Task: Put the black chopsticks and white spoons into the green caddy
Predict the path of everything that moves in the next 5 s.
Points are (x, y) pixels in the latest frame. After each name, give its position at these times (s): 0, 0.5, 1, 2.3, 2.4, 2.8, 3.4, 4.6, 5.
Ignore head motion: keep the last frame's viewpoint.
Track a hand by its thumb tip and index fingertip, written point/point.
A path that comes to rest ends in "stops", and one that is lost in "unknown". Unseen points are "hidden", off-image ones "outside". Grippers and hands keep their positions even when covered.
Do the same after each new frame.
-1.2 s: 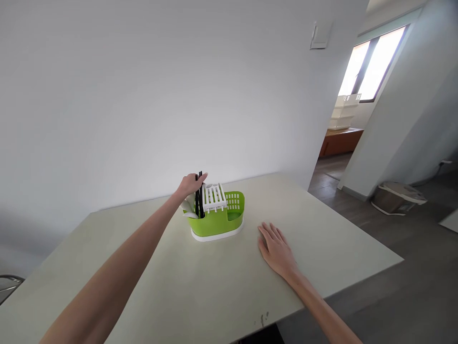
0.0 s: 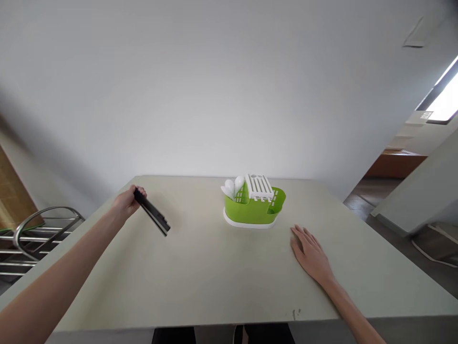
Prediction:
bundle of black chopsticks: (152, 212) (104, 260) (179, 223) stops
bunch of white spoons: (233, 187) (233, 187) (233, 187) (239, 182) (240, 182) (239, 183) (240, 179) (243, 168) (242, 172)
left hand: (134, 187)/(137, 186) (133, 209)/(134, 215) (155, 216)/(150, 205) (241, 190)/(235, 175) (239, 190)/(236, 178) (239, 189)/(234, 182) (238, 186)/(234, 179) (243, 170)/(240, 161) (244, 173)/(238, 168)

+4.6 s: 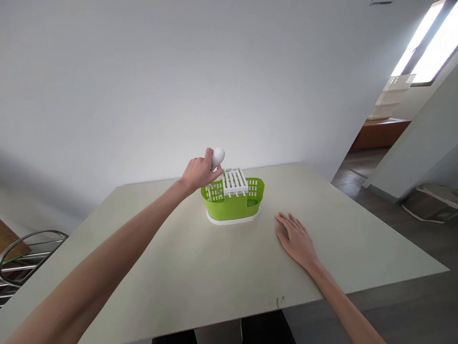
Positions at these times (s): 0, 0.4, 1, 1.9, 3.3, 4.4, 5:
bunch of white spoons: (214, 166) (215, 170) (209, 166) (212, 167) (136, 213) (142, 248) (143, 241)
left hand: (217, 168)/(212, 158) (219, 170)/(213, 166) (214, 163)/(209, 160) (217, 159)/(214, 154) (143, 185)/(136, 189) (159, 220)/(153, 221) (159, 211)/(154, 216)

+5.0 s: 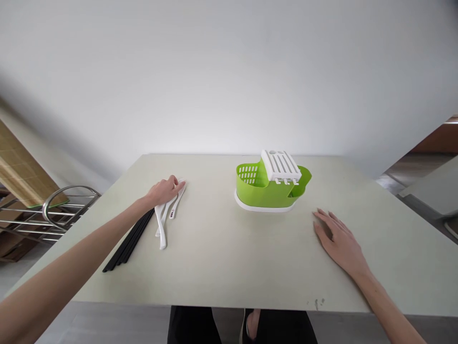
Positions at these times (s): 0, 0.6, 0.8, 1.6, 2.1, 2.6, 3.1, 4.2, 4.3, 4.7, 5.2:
green utensil caddy: (271, 187) (271, 187) (271, 187) (271, 187) (271, 187) (271, 187) (271, 187) (216, 164) (206, 164) (179, 164) (171, 171)
white spoon: (160, 224) (164, 225) (164, 225) (158, 216) (158, 212) (159, 212) (155, 214) stops
left hand: (184, 182)/(177, 186) (167, 172)/(164, 174) (166, 200)/(157, 207) (159, 226)/(146, 234) (160, 221)/(142, 229) (160, 219)/(147, 230) (204, 225)/(204, 225) (218, 225)/(220, 226) (218, 225)/(220, 226) (218, 225)/(218, 228) (213, 226)/(212, 230)
right hand: (317, 225)/(313, 215) (317, 225)/(313, 215) (317, 225)/(312, 214) (317, 224)/(312, 215) (317, 225)/(312, 215) (318, 226)/(313, 215) (318, 226)/(313, 216) (230, 183)/(227, 169) (221, 181)/(216, 167) (199, 181)/(190, 168) (188, 192)/(183, 176)

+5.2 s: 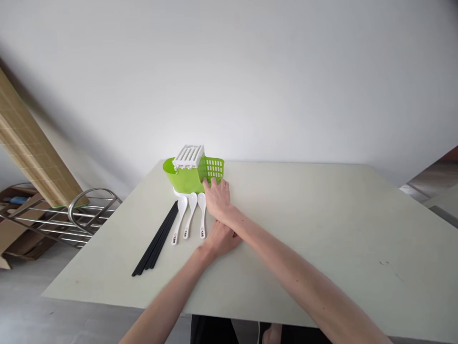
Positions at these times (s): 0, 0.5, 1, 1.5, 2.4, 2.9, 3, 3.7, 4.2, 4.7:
green utensil caddy: (192, 175) (192, 174) (192, 174) (192, 174) (192, 174) (192, 174) (196, 170) (202, 168) (206, 166) (221, 165)
left hand: (235, 231)/(235, 235) (242, 230)/(243, 230) (236, 238)/(236, 239) (232, 241)/(232, 243) (226, 232)/(227, 235) (189, 145)/(183, 138) (196, 146)/(189, 142) (204, 146)/(200, 142) (213, 150)/(205, 140) (231, 152)/(223, 140)
right hand: (211, 195)/(205, 179) (306, 235)/(307, 213) (323, 245)/(318, 228) (324, 247)/(318, 230) (322, 249)/(317, 231) (324, 247)/(318, 229) (325, 247)/(319, 229) stops

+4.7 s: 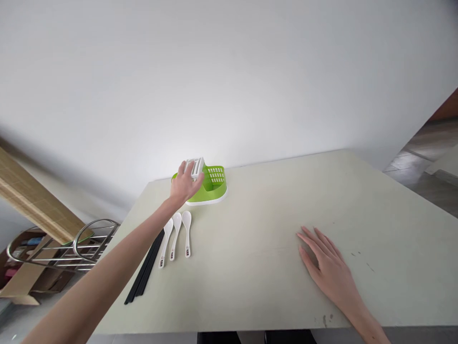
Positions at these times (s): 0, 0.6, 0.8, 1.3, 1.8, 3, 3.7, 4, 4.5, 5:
green utensil caddy: (201, 183) (227, 178) (238, 176) (253, 177) stops
bundle of black chopsticks: (146, 268) (146, 268) (146, 268) (146, 268) (146, 268) (146, 268) (146, 268) (146, 268) (165, 255) (228, 252)
bunch of white spoons: (176, 234) (176, 234) (176, 234) (176, 234) (176, 234) (256, 223) (278, 233) stops
white spoon: (165, 241) (165, 241) (165, 241) (165, 241) hidden (248, 225) (269, 237) stops
left hand: (202, 174)/(195, 163) (234, 167)/(224, 155) (250, 164)/(235, 153) (276, 170)/(255, 152) (187, 232)/(184, 212) (275, 238)/(271, 217) (261, 240)/(263, 224) (173, 237)/(167, 224) (180, 253)/(177, 232) (249, 253)/(238, 228)
right hand: (301, 252)/(296, 234) (303, 250)/(296, 233) (303, 248)/(296, 232) (304, 249)/(297, 234) (304, 252)/(298, 237) (307, 246)/(301, 231) (312, 246)/(311, 228) (311, 248)/(310, 232) (309, 249)/(307, 234) (309, 249)/(307, 233)

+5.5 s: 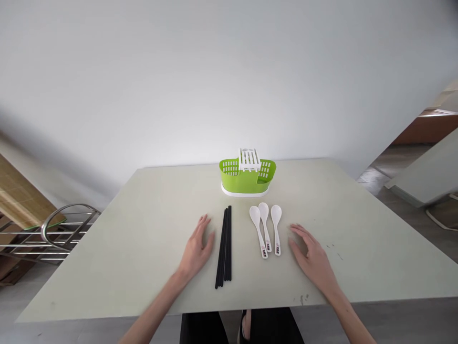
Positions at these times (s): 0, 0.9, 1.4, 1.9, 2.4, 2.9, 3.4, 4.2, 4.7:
pair of black chopsticks: hidden hidden hidden (222, 247) (221, 245) (203, 235) (182, 226) (174, 220) (187, 222)
left hand: (213, 235)/(213, 220) (206, 241)/(211, 236) (207, 239)/(212, 236) (210, 238)/(213, 233) (223, 244)/(219, 228) (203, 236)/(200, 234) (171, 239)/(174, 245) (185, 227)/(181, 224) (193, 231)/(194, 227)
right hand: (294, 241)/(290, 230) (264, 198)/(260, 186) (276, 208)/(273, 191) (300, 226)/(299, 221) (301, 227)/(298, 221) (302, 228)/(298, 222) (302, 229)/(298, 224) stops

